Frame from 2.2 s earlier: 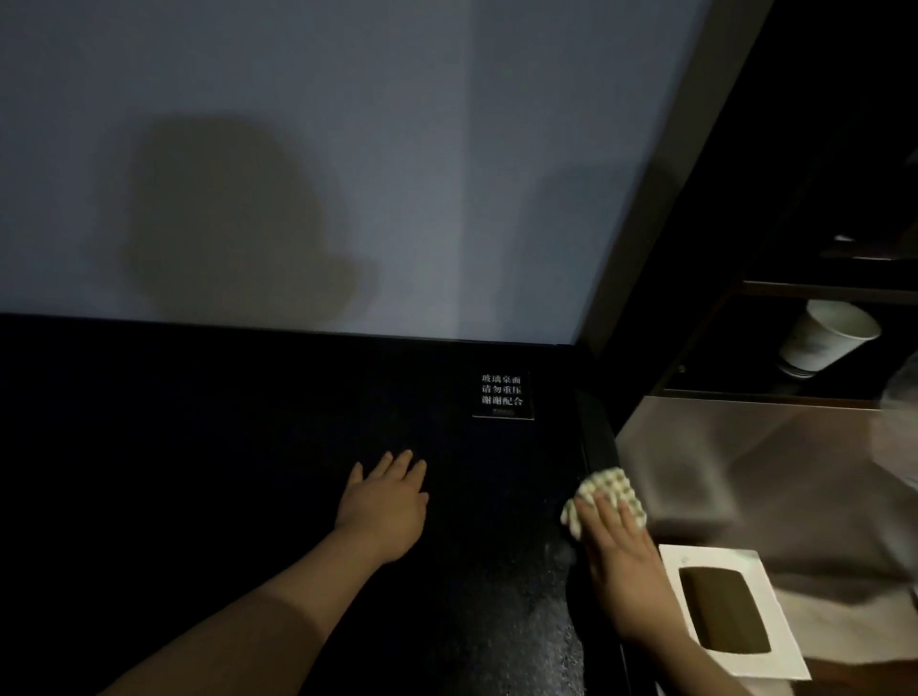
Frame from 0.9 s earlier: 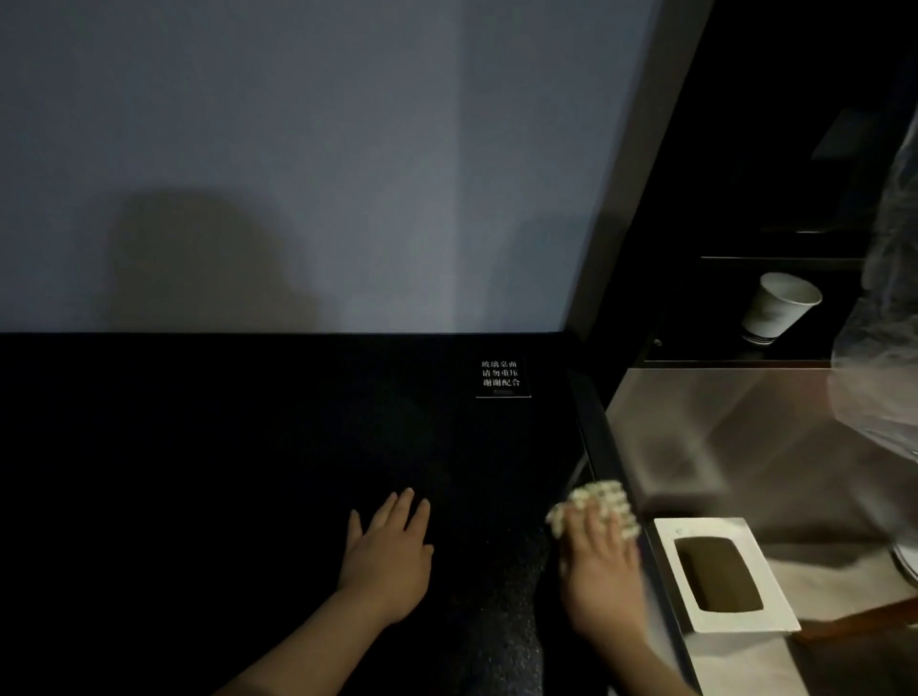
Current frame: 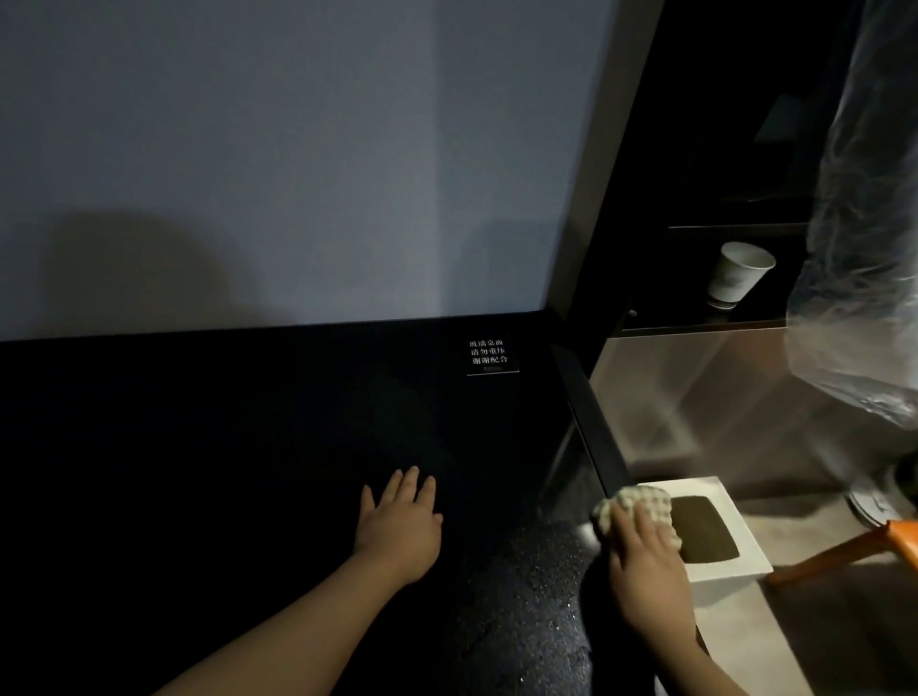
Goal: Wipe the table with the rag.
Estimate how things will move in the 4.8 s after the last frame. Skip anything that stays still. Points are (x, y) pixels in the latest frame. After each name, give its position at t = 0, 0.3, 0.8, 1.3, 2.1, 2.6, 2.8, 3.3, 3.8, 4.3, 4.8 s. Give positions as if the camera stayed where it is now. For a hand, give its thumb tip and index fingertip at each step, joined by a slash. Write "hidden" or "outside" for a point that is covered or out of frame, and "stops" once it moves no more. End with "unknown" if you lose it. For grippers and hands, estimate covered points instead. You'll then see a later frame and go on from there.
checkered yellow-white rag: (638, 518) (633, 516) (654, 563) (664, 593) (644, 624) outside (617, 572) (616, 604) outside (677, 682) (625, 677)
left hand: (436, 504)/(429, 466) (467, 534)/(456, 491) (528, 640)/(483, 560) outside/(484, 598) outside/(484, 598) (505, 672)/(486, 597) (495, 670)/(486, 597) (486, 678)/(480, 603) outside/(501, 648) outside/(502, 676) outside/(455, 645)
right hand: (607, 554)/(600, 529) (619, 539)/(614, 485) (645, 591)/(625, 531) (664, 641)/(631, 579) (647, 675)/(618, 644) outside (604, 612)/(582, 560) (611, 654)/(584, 598) outside outside outside/(584, 690)

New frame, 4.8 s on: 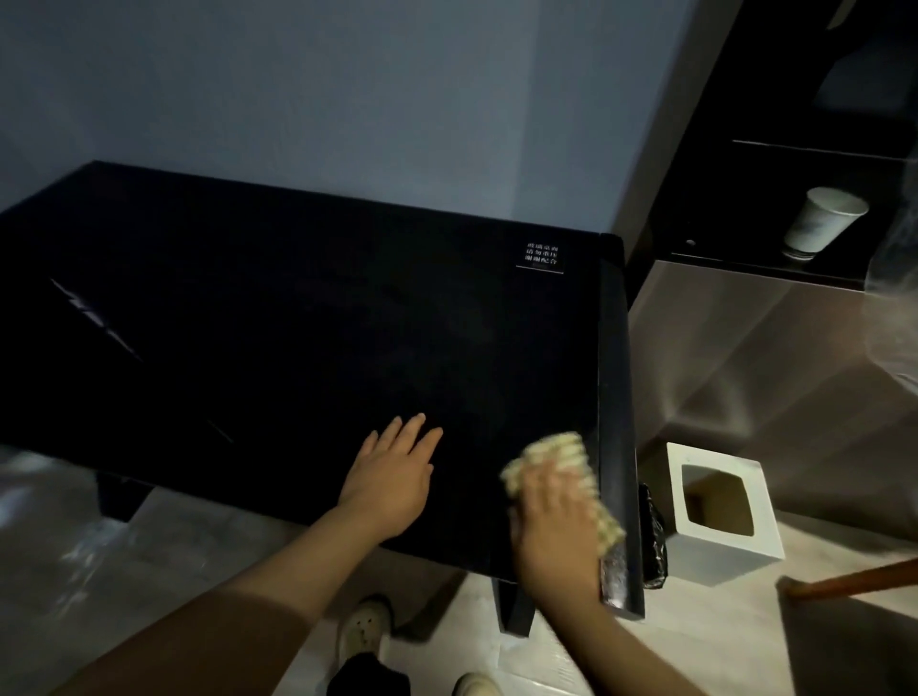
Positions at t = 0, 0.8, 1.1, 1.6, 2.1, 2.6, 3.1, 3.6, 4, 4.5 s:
checkered yellow-white rag: (559, 488) (555, 397) (446, 421) (438, 442) (548, 464) (591, 493) (443, 523) (565, 554) (513, 530) (475, 507)
left hand: (429, 454)/(437, 415) (389, 408)/(399, 379) (383, 403)/(399, 377) (381, 408)/(396, 381) (403, 456)/(417, 420) (405, 488)/(415, 447) (370, 537)/(393, 463) (389, 537)/(402, 459) (388, 534)/(400, 458) (321, 519)/(333, 431)
right hand: (512, 524)/(526, 491) (513, 396)/(529, 374) (422, 434)/(424, 439) (406, 481)/(405, 449) (516, 483)/(518, 469) (557, 532)/(558, 503) (414, 551)/(416, 506) (518, 578)/(526, 536) (471, 567)/(481, 515) (423, 532)/(440, 508)

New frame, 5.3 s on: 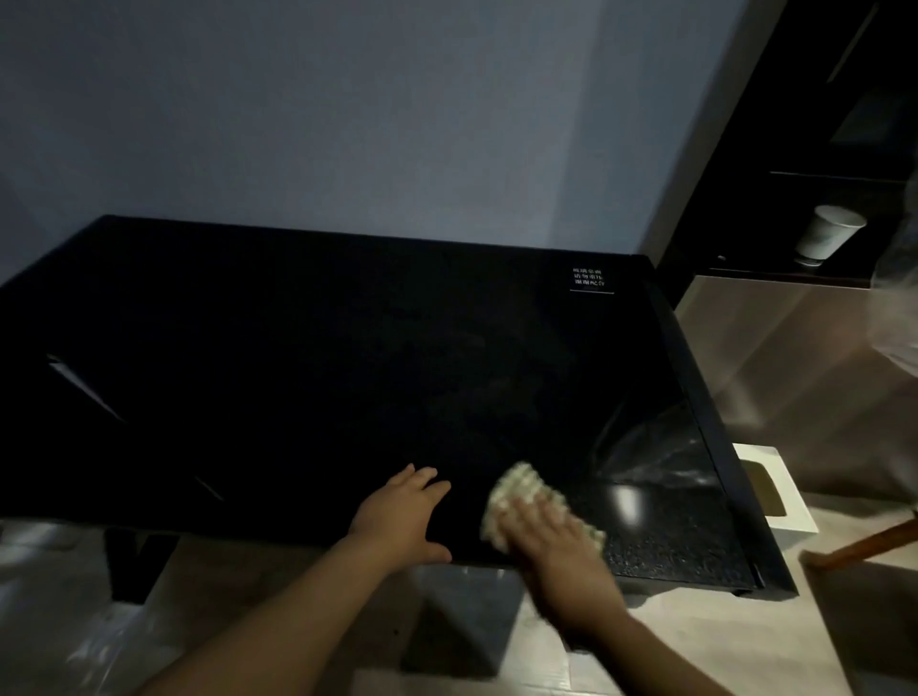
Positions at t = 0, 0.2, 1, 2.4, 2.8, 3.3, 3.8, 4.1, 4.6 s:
checkered yellow-white rag: (532, 509) (600, 505) (582, 457) (542, 395) (573, 361) (562, 346) (546, 343) (578, 326) (568, 315)
left hand: (455, 544)/(453, 465) (453, 545)/(450, 468) (457, 460)/(462, 429) (466, 383)/(465, 364) (457, 369)/(460, 351) (457, 365)/(461, 348) (458, 355)/(462, 339) (459, 352)/(463, 336) (457, 341)/(463, 326)
right hand: (528, 584)/(510, 531) (563, 509)/(561, 470) (556, 470)/(550, 429) (529, 422)/(514, 418) (556, 371)/(550, 365) (551, 351)/(538, 347) (537, 351)/(520, 344) (565, 334)/(555, 324) (554, 324)/(546, 308)

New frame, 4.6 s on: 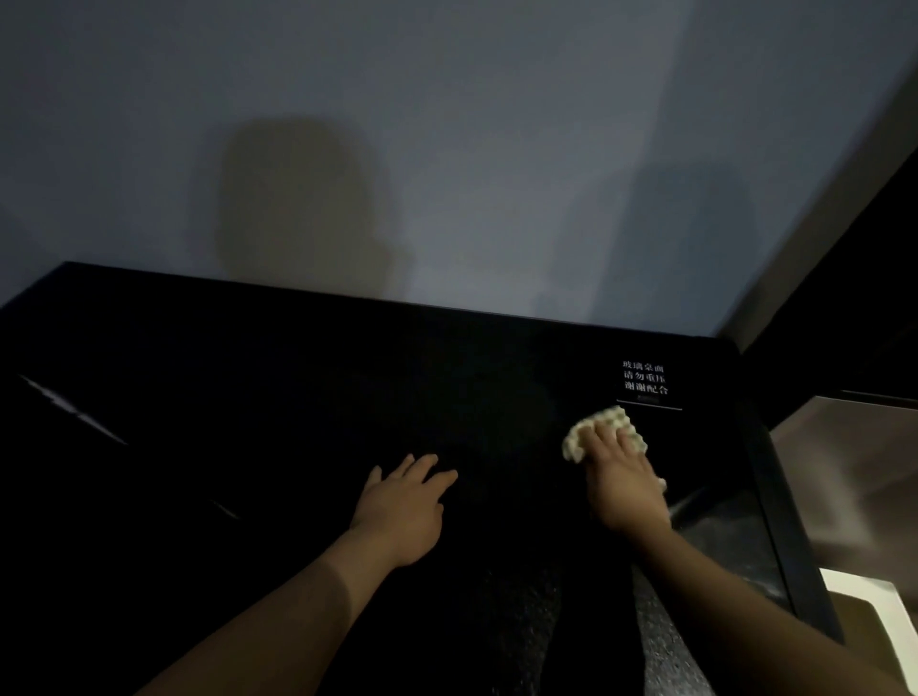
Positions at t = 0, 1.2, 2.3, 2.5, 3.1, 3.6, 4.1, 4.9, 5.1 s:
checkered yellow-white rag: (610, 445) (545, 436) (529, 381) (564, 370) (573, 340) (560, 336) (496, 384) (521, 418) (477, 429)
left hand: (441, 497)/(456, 462) (453, 459)/(452, 416) (468, 403)/(463, 372) (472, 421)/(465, 374) (469, 420)/(468, 358) (468, 419)/(456, 354) (448, 388)/(446, 357) (401, 436)/(412, 402) (399, 437)/(413, 403)
right hand: (588, 458)/(579, 426) (538, 457)/(517, 427) (513, 392)/(501, 371) (551, 388)/(542, 370) (550, 347)/(553, 330) (541, 344)/(543, 323) (483, 410)/(471, 396) (494, 427)/(493, 402) (464, 459)/(451, 425)

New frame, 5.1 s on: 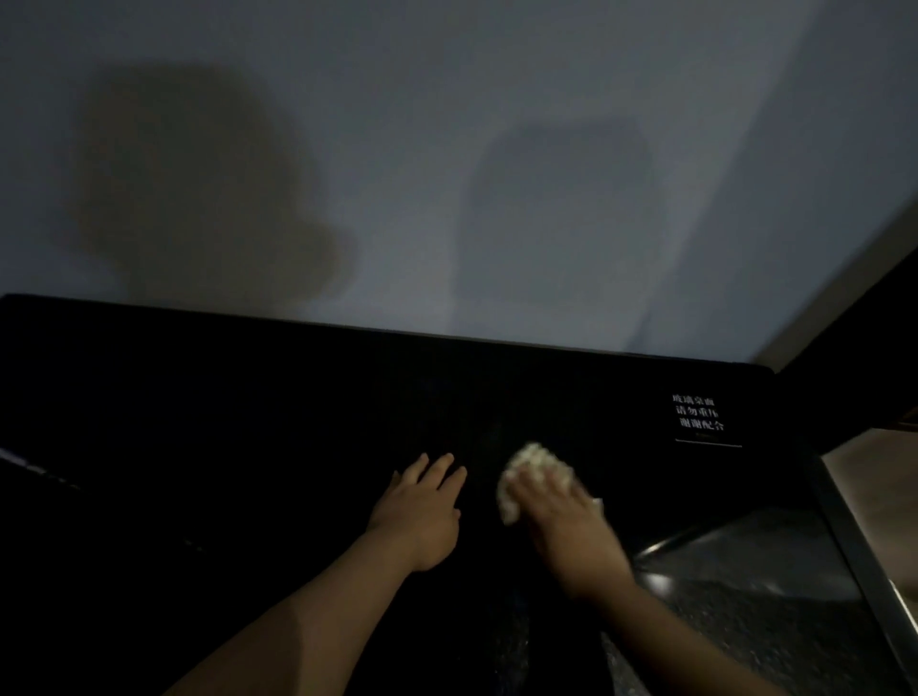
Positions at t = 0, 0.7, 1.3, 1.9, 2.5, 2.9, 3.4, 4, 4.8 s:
checkered yellow-white rag: (539, 484) (553, 512) (576, 422) (545, 354) (543, 353) (474, 413) (484, 431) (605, 479) (450, 574)
left hand: (458, 501)/(463, 457) (449, 510)/(463, 469) (443, 420)/(430, 381) (422, 383)/(417, 363) (407, 390)/(411, 366) (409, 405)/(413, 373) (402, 433)/(412, 402) (418, 479)/(431, 442) (384, 542)/(399, 490)
right hand: (531, 520)/(507, 479) (512, 536)/(515, 509) (543, 443)/(544, 427) (523, 361)/(519, 339) (523, 361)/(514, 349) (464, 444)/(454, 423) (472, 458)/(454, 431) (574, 492)/(569, 449) (415, 639)/(407, 586)

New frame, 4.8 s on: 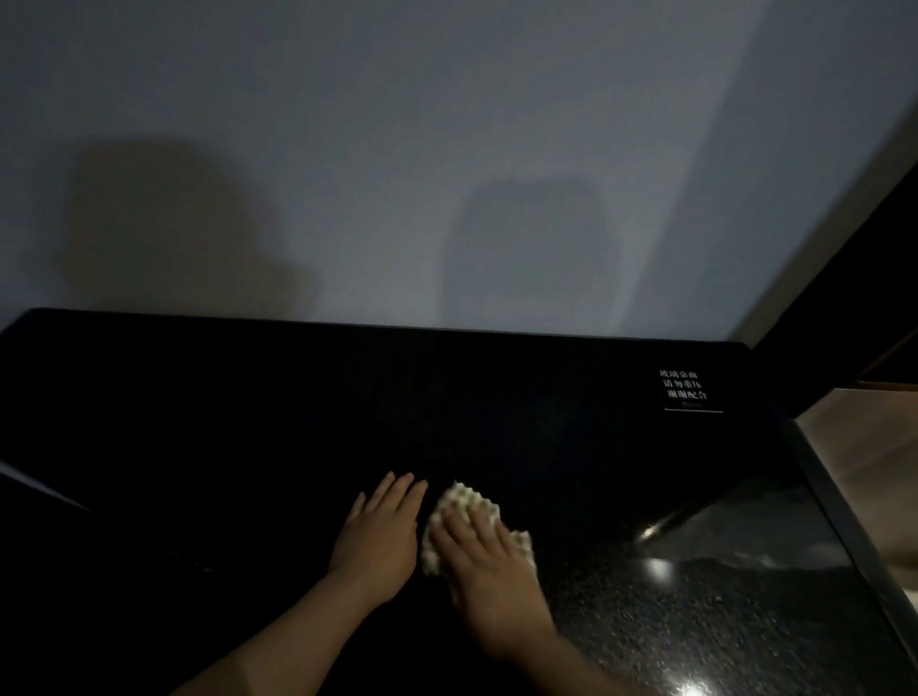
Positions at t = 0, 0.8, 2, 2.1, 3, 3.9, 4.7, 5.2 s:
checkered yellow-white rag: (472, 531) (555, 538) (555, 623) (606, 675) outside (679, 675) outside outside
left hand: (411, 506)/(420, 463) (592, 542)/(583, 486) (600, 633)/(571, 561) outside/(623, 622) outside/(702, 663) outside/(530, 660) outside outside
right hand: (446, 586)/(433, 546) (662, 591)/(656, 534) (673, 607)/(661, 546) (673, 613)/(658, 550) (756, 683)/(722, 637) outside/(606, 654) outside outside

